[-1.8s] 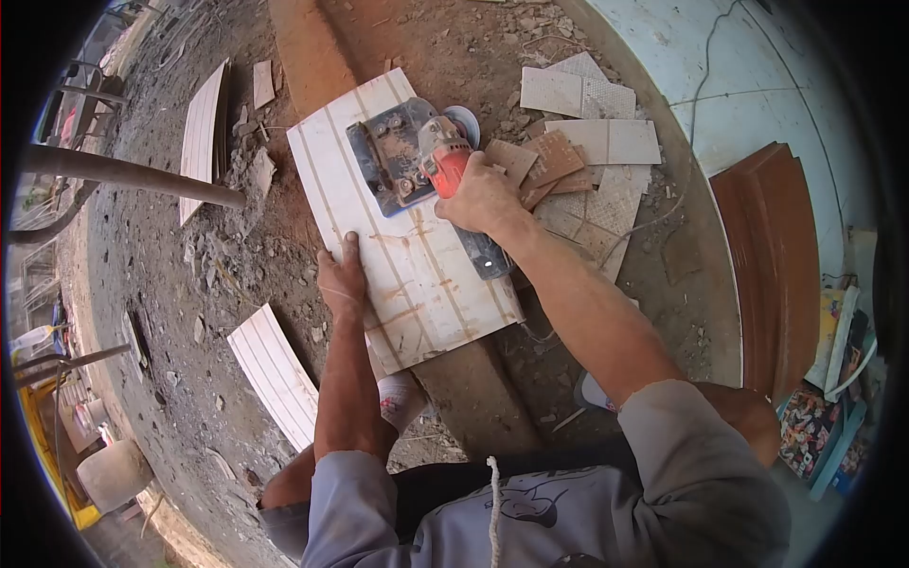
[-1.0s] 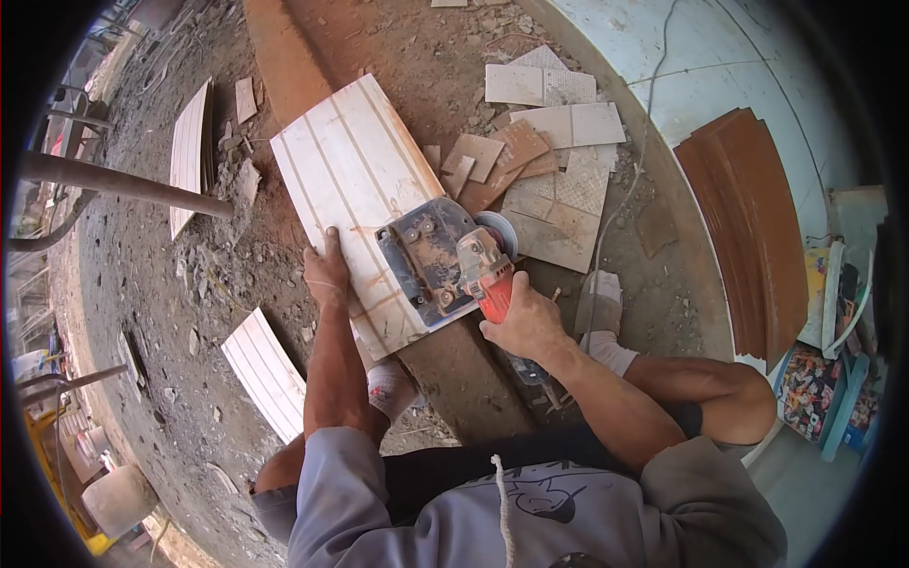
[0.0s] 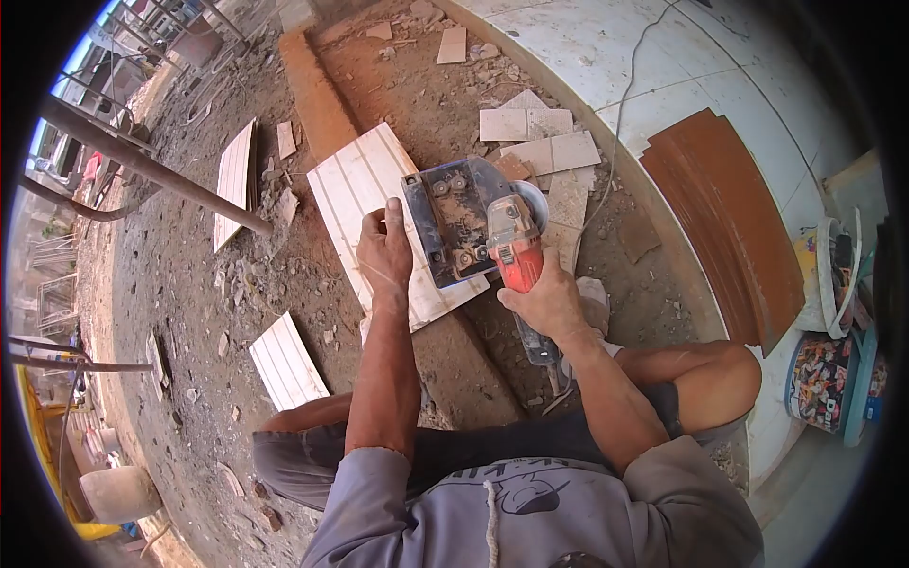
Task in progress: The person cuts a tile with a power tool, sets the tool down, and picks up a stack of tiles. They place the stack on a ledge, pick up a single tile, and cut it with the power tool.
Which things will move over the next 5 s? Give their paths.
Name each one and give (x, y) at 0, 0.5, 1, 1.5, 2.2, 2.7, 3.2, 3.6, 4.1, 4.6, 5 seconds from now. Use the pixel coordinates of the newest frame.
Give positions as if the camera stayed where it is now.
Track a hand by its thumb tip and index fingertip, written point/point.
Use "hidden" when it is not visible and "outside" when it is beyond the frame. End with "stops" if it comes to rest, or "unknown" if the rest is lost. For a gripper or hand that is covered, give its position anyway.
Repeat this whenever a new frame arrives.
red angle grinder with blue guide plate: (511, 247) (490, 266) (477, 271) (430, 269) (514, 157) (517, 143) (514, 147) stops
dust-stained white striped tile: (386, 224) (386, 224) (386, 224) (386, 224) (386, 224) (386, 224) (386, 224) (386, 224) (388, 202) (285, 235) (209, 285)
left hand: (393, 201)/(390, 219) (399, 210)/(391, 221) (356, 209)/(365, 222) (299, 187)/(330, 191) (206, 285)/(222, 274) (292, 252)/(293, 251) (310, 263)/(308, 262) (334, 275)/(325, 282) (346, 273)/(365, 279) (337, 281)/(370, 285) (344, 264)/(374, 277)
right hand: (507, 295)/(543, 263) (486, 291)/(514, 271) (490, 307)/(482, 283) (511, 378)/(452, 372) (515, 218)/(548, 190) (529, 189)/(552, 166) (523, 193)/(548, 168) (484, 241)/(503, 235) (448, 269)/(456, 269) (387, 342)/(403, 328) (361, 436)/(383, 405)

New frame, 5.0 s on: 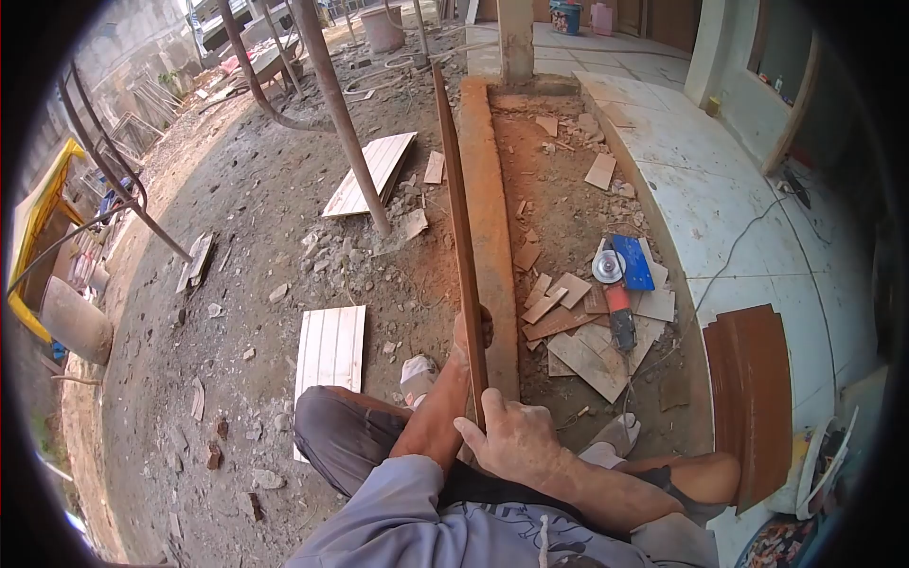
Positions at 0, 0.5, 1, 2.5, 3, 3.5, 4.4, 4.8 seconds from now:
dust-stained white striped tile: (463, 248) (484, 251) (507, 245) (547, 241) (575, 245) (571, 238) (505, 172) (385, 298)
left hand: (466, 299)/(483, 322) (493, 288)/(524, 300) (492, 285)/(532, 297) (487, 280)/(507, 308) (493, 277)/(509, 298) (508, 270)/(536, 280) (422, 176)/(363, 190) (325, 302)/(303, 325)
right hand: (463, 424)/(493, 409) (471, 300)/(499, 274) (493, 277)/(513, 259) (588, 212)/(638, 144) (659, 195)/(700, 149) (633, 131)/(628, 116) (560, 231)/(548, 219) (439, 316)/(436, 325)

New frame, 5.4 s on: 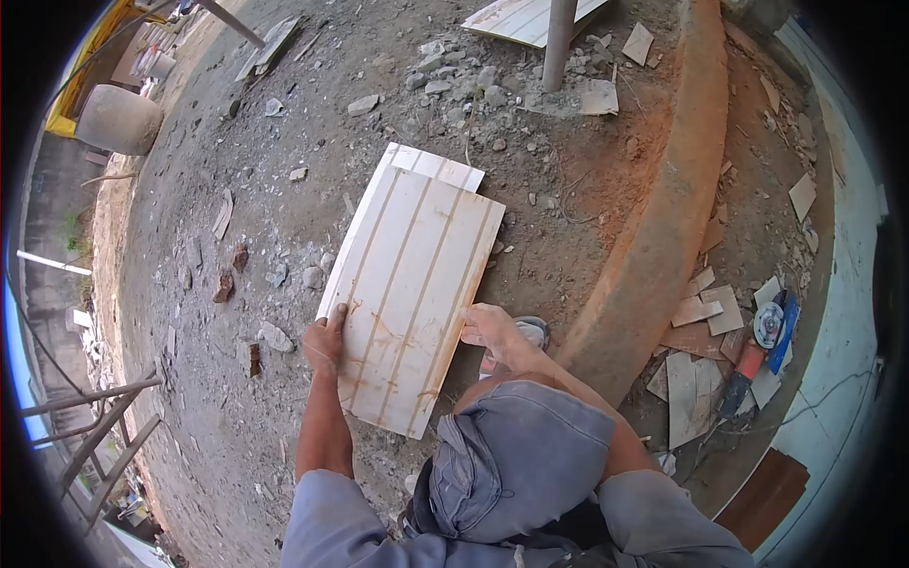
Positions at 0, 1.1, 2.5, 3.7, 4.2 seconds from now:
dust-stained white striped tile: (409, 295) (404, 272) hidden hidden hidden
stack of brown-backed striped tiles: (767, 494) (767, 494) (729, 514) (722, 510) (722, 512)
left hand: (343, 305)/(335, 333) (335, 274)/(327, 279) (829, 384)/(813, 365) (787, 487)/(791, 469) (788, 487)/(790, 470)
right hand: (460, 315)/(461, 314) (430, 298)/(428, 292) outside stops

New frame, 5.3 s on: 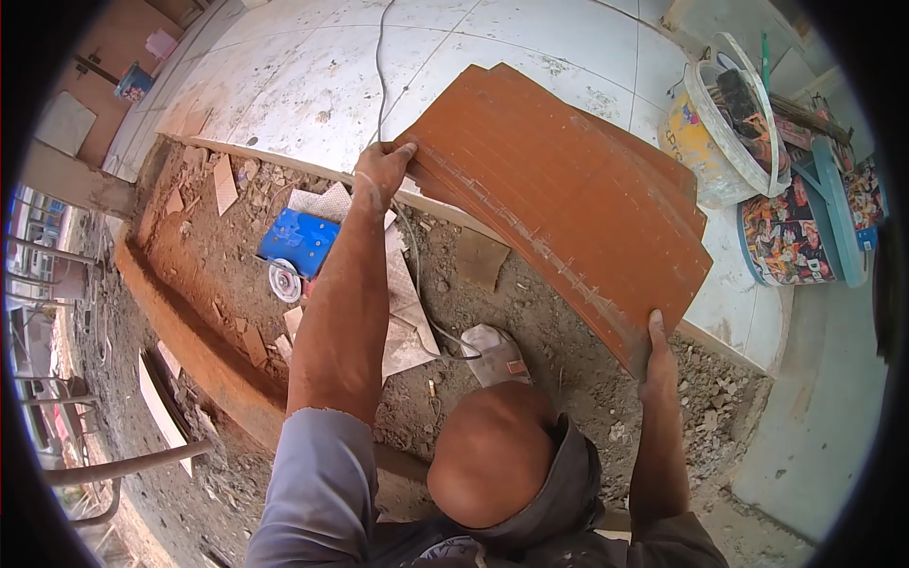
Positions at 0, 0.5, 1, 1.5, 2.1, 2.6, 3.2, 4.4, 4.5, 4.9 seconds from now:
stack of brown-backed striped tiles: (554, 203) (548, 197) (506, 203) (507, 224) (311, 501) (215, 548) (218, 507) (191, 463) stops
left hand: (411, 145)/(401, 154) (421, 128)/(403, 152) (386, 182)/(388, 198) (390, 164)/(382, 195) (223, 471)/(247, 495) (198, 556)/outside (195, 507)/(202, 522) (177, 495)/(191, 502) (175, 496)/(189, 504) (195, 509)/(202, 513)
right hand: (656, 315)/(644, 320) (677, 266)/(664, 259) (676, 264)/(660, 265) (679, 284)/(661, 301) (502, 446)/(536, 431) (221, 514)/(249, 517) (234, 476)/(256, 474) (183, 422)/(196, 424) (184, 420)/(198, 426) (209, 423)/(220, 413)

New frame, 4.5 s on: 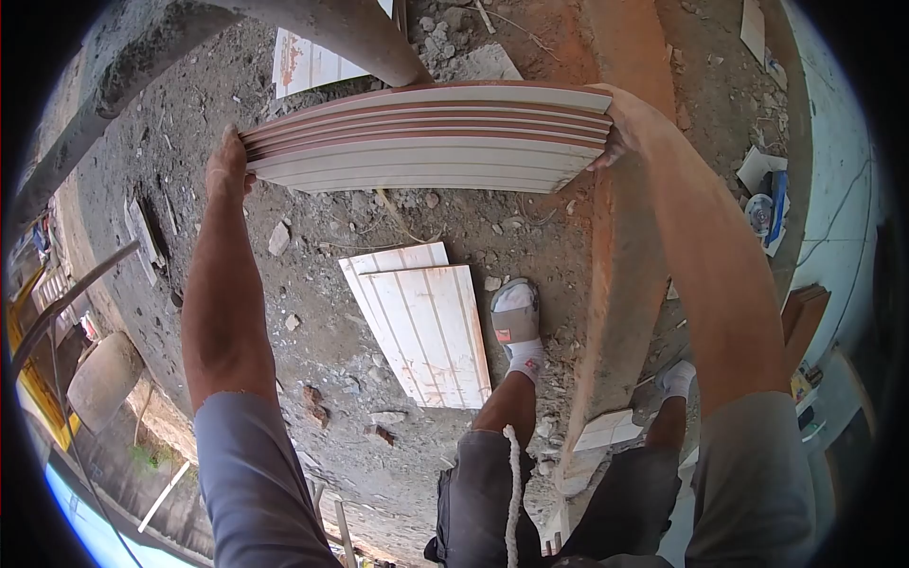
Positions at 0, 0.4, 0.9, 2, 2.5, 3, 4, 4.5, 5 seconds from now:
stack of brown-backed striped tiles: (429, 121) (427, 139) stops
clean white striped tile: (426, 162) (422, 158) (422, 158) (428, 172) (417, 166) (422, 207) (425, 209) (427, 214) (411, 219)
left hand: (231, 126)/(242, 152) (265, 177)/(256, 180) (395, 262)/(386, 254) (418, 345)/(408, 328) (433, 340)/(425, 322) (478, 328)/(445, 317) (471, 340)/(438, 328) (482, 365)/(443, 363) (485, 380)/(442, 375)
right hand: (568, 96)/(563, 123) (598, 156)/(605, 154) (566, 171)/(596, 161) (573, 201)/(604, 166) (579, 154)/(605, 134) (546, 222)/(555, 194) (552, 246)/(549, 221) (532, 235)/(543, 205) (491, 242)/(487, 216)

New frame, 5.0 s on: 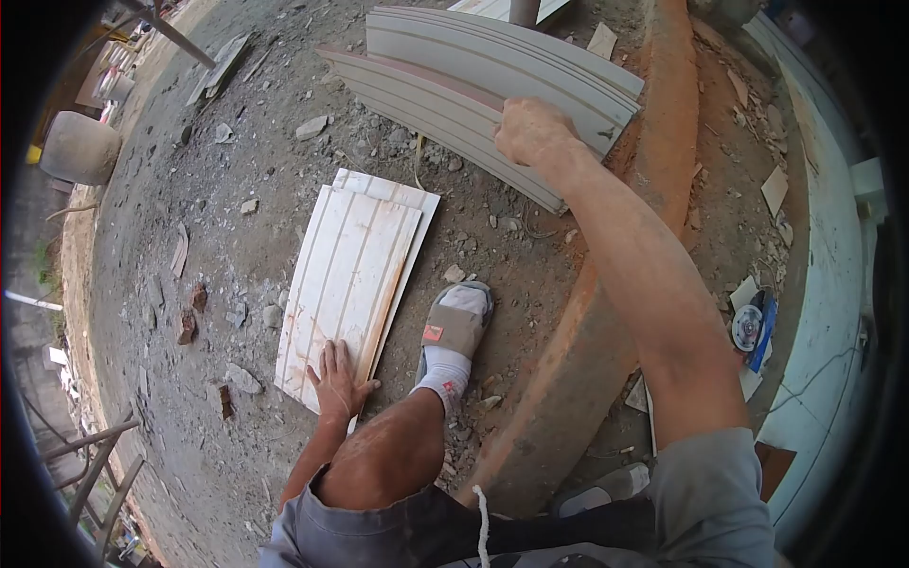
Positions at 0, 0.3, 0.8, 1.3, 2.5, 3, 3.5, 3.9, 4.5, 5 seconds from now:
clean white striped tile: (447, 125) (439, 122) (432, 127) (519, 219) (639, 335) (637, 344) stops
left hand: (378, 387)/(338, 343) (381, 351)/(345, 320) (393, 265)/(408, 269) (445, 219)/(493, 233) (587, 286)/(562, 273) unknown
right hand: (512, 138)/(517, 130) (495, 144)/(499, 137) (451, 135)/(452, 127) (661, 393)/(669, 355) (665, 386)/(666, 388) unknown

